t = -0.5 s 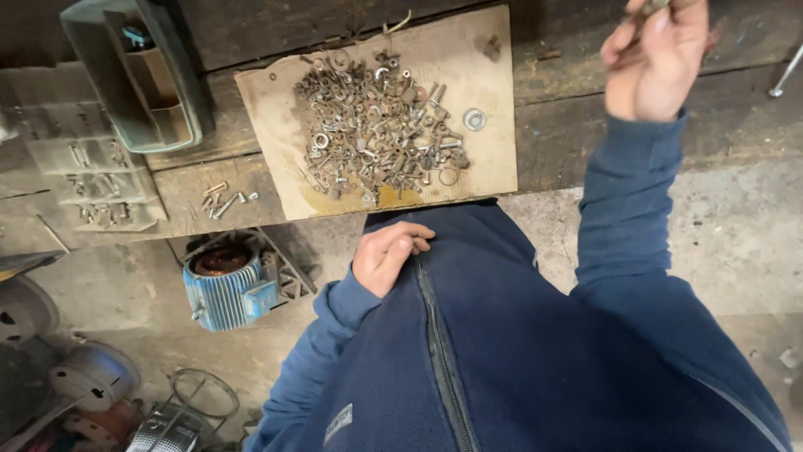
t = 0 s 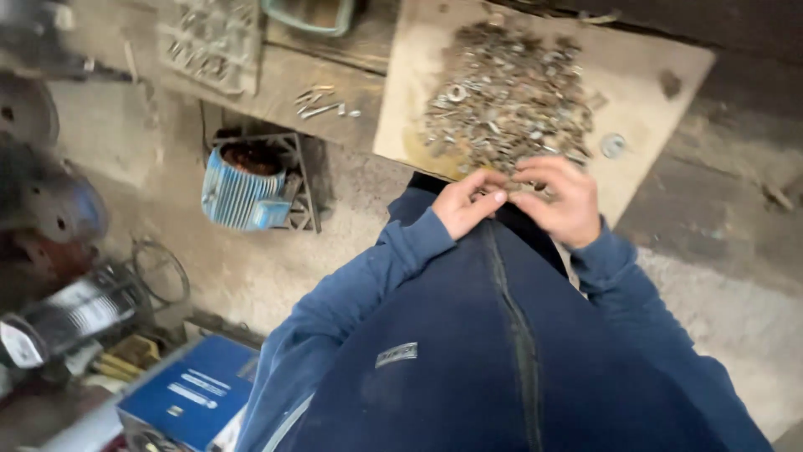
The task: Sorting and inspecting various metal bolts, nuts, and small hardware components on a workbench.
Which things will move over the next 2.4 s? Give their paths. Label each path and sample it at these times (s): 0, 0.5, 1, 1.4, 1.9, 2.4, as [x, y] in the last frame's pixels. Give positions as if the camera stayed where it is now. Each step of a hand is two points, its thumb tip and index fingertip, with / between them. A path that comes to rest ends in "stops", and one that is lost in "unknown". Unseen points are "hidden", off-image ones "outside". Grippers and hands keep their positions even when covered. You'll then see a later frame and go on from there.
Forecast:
small metal bolt: [523, 188] [369, 108] hidden hidden hidden hidden
left hand: [501, 196]/[506, 184] [389, 196]/[401, 193] [339, 196]/[348, 193] [329, 194]/[329, 211] [382, 201]/[392, 176] [428, 172]/[428, 153]
right hand: [515, 190]/[520, 171] [364, 116]/[366, 101] [353, 42]/[350, 27] [389, 69]/[393, 60] [491, 154]/[515, 117] [501, 214]/[505, 200]

